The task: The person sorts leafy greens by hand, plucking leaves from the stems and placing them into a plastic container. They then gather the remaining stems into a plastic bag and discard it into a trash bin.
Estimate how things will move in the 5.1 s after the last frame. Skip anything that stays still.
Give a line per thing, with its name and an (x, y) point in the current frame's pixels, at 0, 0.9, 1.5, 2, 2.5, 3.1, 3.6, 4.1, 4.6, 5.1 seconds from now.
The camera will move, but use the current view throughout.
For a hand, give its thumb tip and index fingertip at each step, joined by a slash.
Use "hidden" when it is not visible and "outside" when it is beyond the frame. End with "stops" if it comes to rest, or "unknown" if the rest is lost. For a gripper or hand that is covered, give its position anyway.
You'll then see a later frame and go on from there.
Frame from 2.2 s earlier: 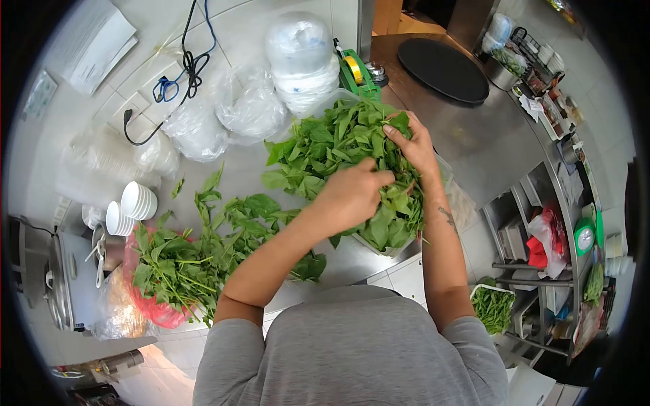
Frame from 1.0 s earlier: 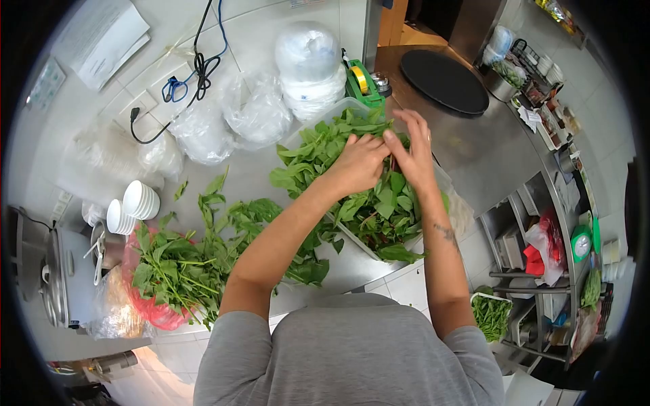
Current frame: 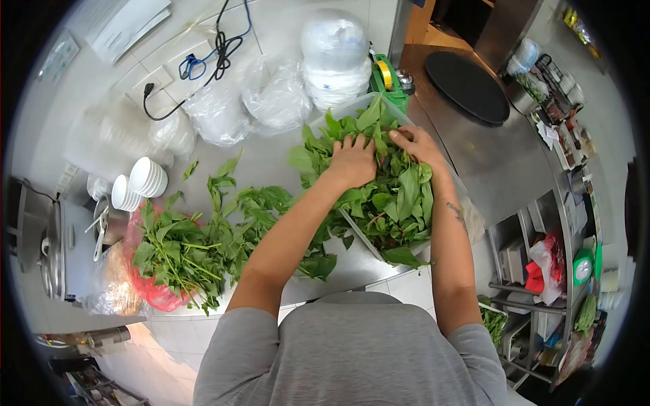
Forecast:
heap of plucked green leaves: (376, 183) (378, 179) (369, 176) (366, 165) (373, 170) (391, 176) stops
pile of loose leafy sprigs: (266, 215) (266, 215) (272, 227) (263, 233) (275, 236) (246, 238) (249, 238) (258, 230) (254, 231) (243, 232)
left hand: (374, 160)/(371, 141) (377, 148)/(366, 132) (320, 216)/(313, 211) (325, 230)/(329, 220) (229, 249)/(220, 237) (196, 168)/(191, 159) (223, 184)/(223, 175) (267, 269)/(261, 252) (226, 259)/(219, 234) (230, 262)/(228, 245)
right hand: (391, 133)/(395, 131) (407, 149)/(410, 128) (414, 232)/(411, 225) (340, 214)/(333, 185) (357, 219)/(356, 198) (313, 219)/(301, 198) (363, 210)/(341, 190) (307, 260)/(296, 234) (333, 236)/(319, 224) (275, 229)/(276, 223)

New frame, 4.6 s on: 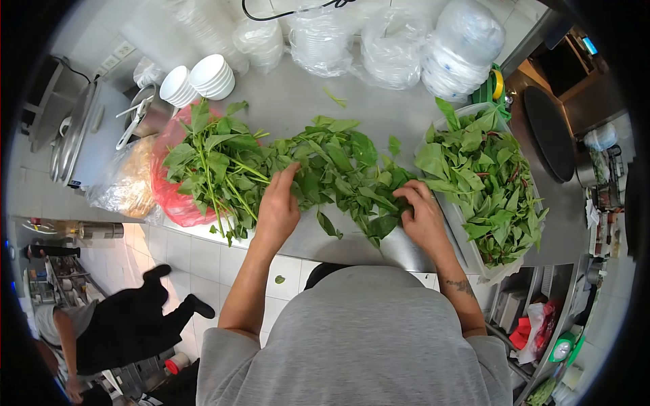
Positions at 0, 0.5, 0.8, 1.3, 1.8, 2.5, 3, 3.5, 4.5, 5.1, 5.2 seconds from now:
pile of loose leafy sprigs: (343, 175) (330, 171) (330, 171) (323, 173) (267, 192) (267, 192) (267, 192) (267, 192) (320, 172) (326, 171) (326, 171)
left hand: (288, 193)/(295, 163) (290, 198)/(297, 178) (319, 183)/(318, 162) (311, 170)/(314, 166) (305, 175)/(308, 147) (259, 146)/(260, 137) (185, 177)/(195, 178) (210, 183)/(217, 186) (314, 208)/(309, 186) (311, 183)/(316, 185) (317, 184)/(323, 187)
right hand: (408, 213)/(400, 195) (357, 181)/(359, 175) (359, 169)/(353, 170) (359, 168)/(353, 164) (320, 159)/(329, 169) (258, 129)/(273, 131) (200, 126)/(211, 133) (306, 177)/(304, 164) (367, 192)/(364, 180) (370, 186)/(365, 181) (360, 185)/(353, 178)

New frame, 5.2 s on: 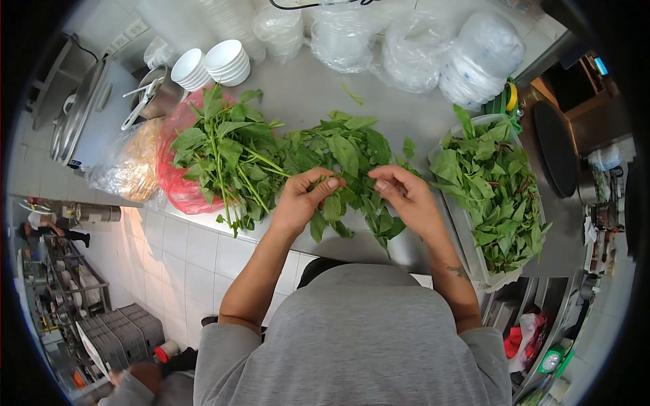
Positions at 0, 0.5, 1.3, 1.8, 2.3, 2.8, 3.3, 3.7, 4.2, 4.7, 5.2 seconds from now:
pile of loose leafy sprigs: (345, 167) (354, 169) (346, 161) (347, 165) (341, 164) (329, 166) (330, 164) (335, 164) stops
left hand: (335, 180)/(341, 184) (335, 213)/(337, 204) (348, 186)/(342, 172) (349, 206)/(348, 198) (336, 217)/(351, 202) (333, 212)/(332, 199) (354, 184)/(351, 175) (333, 194)/(328, 184) (342, 219)/(358, 207) (346, 212)/(364, 198) (325, 182)/(330, 185)
right hand: (379, 185)/(372, 177) (418, 180)/(419, 172) (403, 192)/(398, 181) (384, 220)/(384, 217) (365, 206)/(358, 194) (393, 149)/(397, 148) (360, 200)/(360, 202) (360, 214)/(359, 217) (357, 226)/(364, 220) (362, 216)/(366, 213) (352, 219)/(354, 220)

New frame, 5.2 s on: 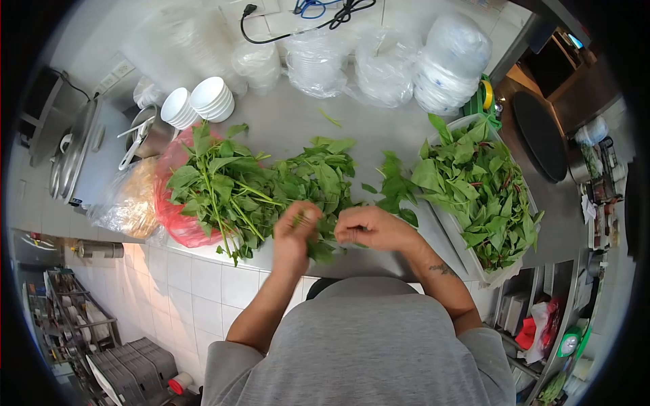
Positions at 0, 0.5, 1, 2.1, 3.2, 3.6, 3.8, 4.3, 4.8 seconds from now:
pile of loose leafy sprigs: (317, 185) (314, 186) (327, 189) (317, 196) (324, 196) (323, 195) (325, 197) (331, 200) (337, 203)
left hand: (310, 207)/(315, 209) (324, 223)/(322, 212) (342, 214)/(338, 204) (330, 241)/(332, 229) (319, 229)/(323, 227) (321, 231)/(316, 231) (310, 223)/(303, 205) (333, 236)/(329, 208) (343, 240)/(349, 216)
right hand: (338, 238)/(341, 239) (345, 162)/(346, 160) (374, 172)/(368, 163) (326, 184)/(332, 171) (357, 164)/(358, 157) (355, 166)/(358, 157) (365, 167)/(362, 154) (321, 151)/(317, 149) (352, 166)/(344, 163)

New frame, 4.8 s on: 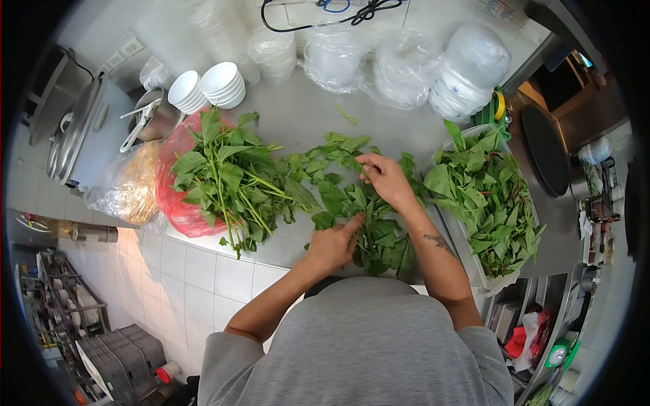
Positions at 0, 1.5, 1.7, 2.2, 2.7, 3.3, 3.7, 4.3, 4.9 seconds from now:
pile of loose leafy sprigs: (350, 201) (360, 199) (351, 198) (356, 201) (384, 198) (384, 198) (384, 198) (361, 187) (360, 189)
left hand: (352, 239)/(360, 215) (326, 215)/(327, 194) (326, 216)/(327, 198) (340, 205)/(334, 190) (470, 179)/(459, 178) (505, 169)/(500, 138) (375, 253)/(368, 207) (357, 200)/(338, 167) (345, 155)/(329, 138)
right hand: (366, 165)/(358, 161) (384, 201)/(385, 187) (353, 198)/(357, 184) (364, 190)/(370, 190) (473, 195)/(475, 182) (519, 177)/(522, 161) (517, 191)/(522, 169) (387, 209)/(400, 178) (420, 152)/(393, 145)

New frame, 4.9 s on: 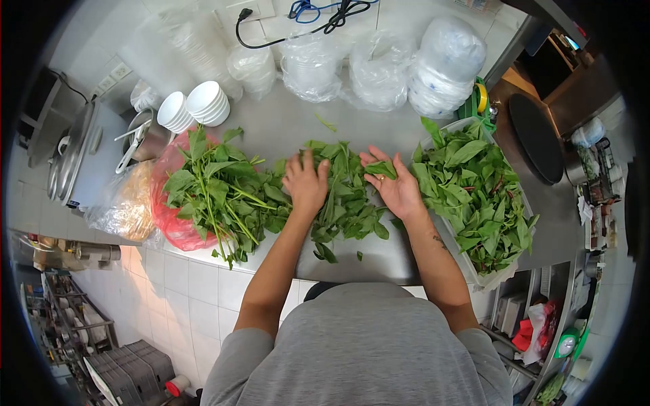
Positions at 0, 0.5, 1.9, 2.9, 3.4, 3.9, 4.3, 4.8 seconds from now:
pile of loose leafy sprigs: (340, 195) (349, 196) (320, 192) (265, 176) hidden hidden hidden hidden
bunch of long leafy stems: (215, 190) (215, 190) (215, 190) (225, 195) (226, 198) (218, 198) (215, 193) (228, 194)
red plastic bag: (171, 215) (171, 215) (171, 215) (171, 215) (171, 215) (171, 215) (165, 184) (176, 182)
left hand: (325, 163)/(309, 148) (330, 222)/(314, 193) (354, 212)/(320, 174) (223, 167)/(209, 162) (224, 169)/(210, 162) (194, 170)/(186, 155) (171, 202)/(165, 198) (239, 180)/(227, 164)
right hand: (397, 153)/(371, 149) (468, 138)/(448, 132) (323, 173)/(319, 167) (362, 254)/(386, 201) (264, 175)/(284, 141) (252, 191)/(262, 173) (246, 190)/(252, 166) (241, 189)/(245, 162)

